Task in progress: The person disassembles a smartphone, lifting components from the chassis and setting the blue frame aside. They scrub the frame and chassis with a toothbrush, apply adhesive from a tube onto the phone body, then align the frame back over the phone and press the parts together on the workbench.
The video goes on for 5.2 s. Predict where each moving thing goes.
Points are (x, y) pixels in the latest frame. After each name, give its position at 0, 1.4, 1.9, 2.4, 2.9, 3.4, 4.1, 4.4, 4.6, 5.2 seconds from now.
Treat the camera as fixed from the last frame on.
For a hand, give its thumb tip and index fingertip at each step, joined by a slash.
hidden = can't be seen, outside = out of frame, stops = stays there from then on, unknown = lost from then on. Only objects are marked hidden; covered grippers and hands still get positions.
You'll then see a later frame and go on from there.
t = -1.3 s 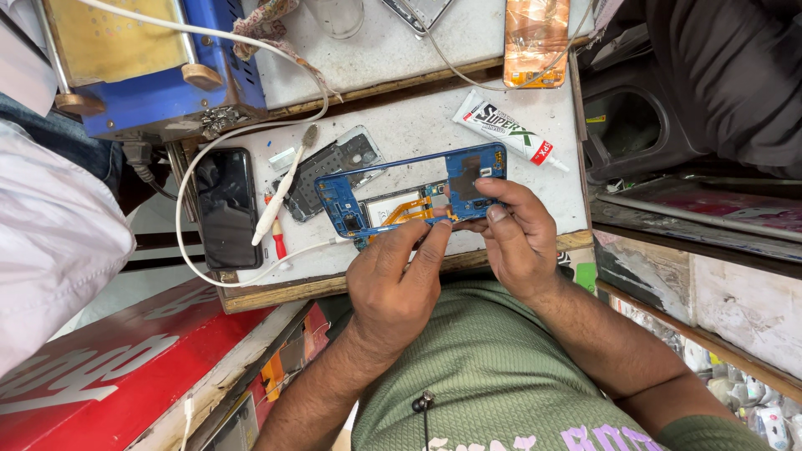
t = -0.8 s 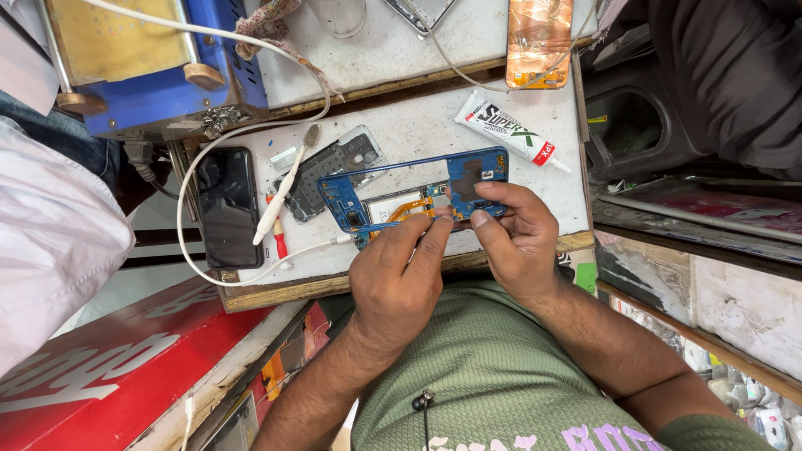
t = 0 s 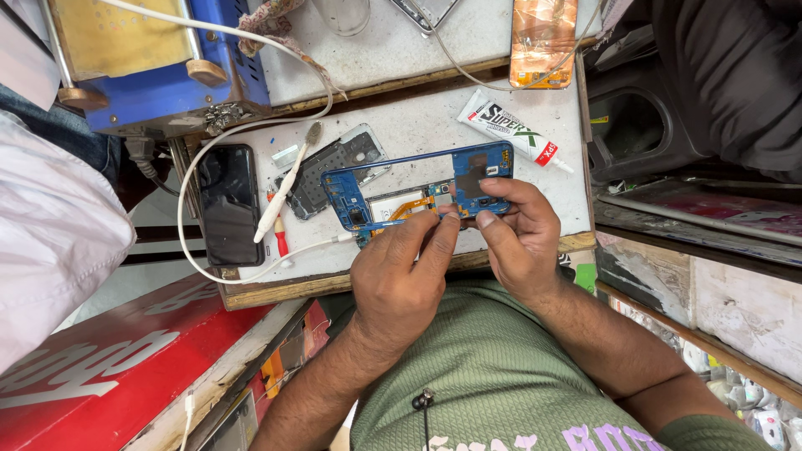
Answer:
left hand: (444, 232)/(449, 211) (432, 236)/(425, 219) (427, 229)/(420, 214) (442, 214)/(429, 206) (442, 214)/(431, 204) (431, 223)/(428, 205) (420, 226)/(422, 205) (428, 231)/(428, 209) (429, 232)/(429, 213) (428, 237)/(429, 220)
right hand: (485, 216)/(483, 186) (481, 224)/(482, 199) (476, 223)/(479, 199) (469, 218)/(471, 189) (470, 210)/(472, 169) (474, 204)/(464, 169) (465, 219)/(460, 194) (470, 217)/(470, 204) (470, 219)/(470, 206) (475, 225)/(473, 210)

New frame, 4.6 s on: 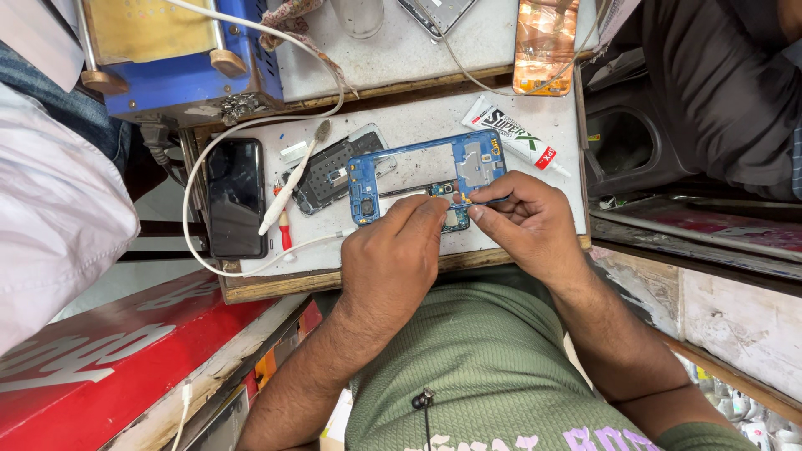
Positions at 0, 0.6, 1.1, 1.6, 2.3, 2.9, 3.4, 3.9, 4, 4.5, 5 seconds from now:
blue phone frame: (426, 177) (427, 179) (431, 188) (424, 197) (476, 161) (445, 142) (447, 144) stops
white charging cable: (219, 137) (219, 137) (219, 137) (219, 137) (192, 143) (185, 155) (183, 155) (180, 157) (179, 157) (184, 143) (196, 130)
left hand: (439, 221)/(440, 202) (437, 225)/(439, 209) (436, 233)/(445, 217) (446, 226)/(436, 209) (336, 232)/(324, 217) (333, 231)/(327, 217) (335, 229)/(329, 217) (329, 230)/(322, 223) (331, 238)/(327, 230) (348, 244)/(342, 232) (403, 154)/(394, 116)
right hand: (476, 213)/(476, 200) (480, 219)/(478, 205) (496, 217)/(482, 208) (492, 211)/(486, 198) (514, 163)/(517, 143) (498, 170)/(505, 132) (370, 263)/(349, 236) (377, 258)/(351, 237) (377, 259)/(353, 237) (483, 192)/(474, 169) (500, 167)/(522, 119)

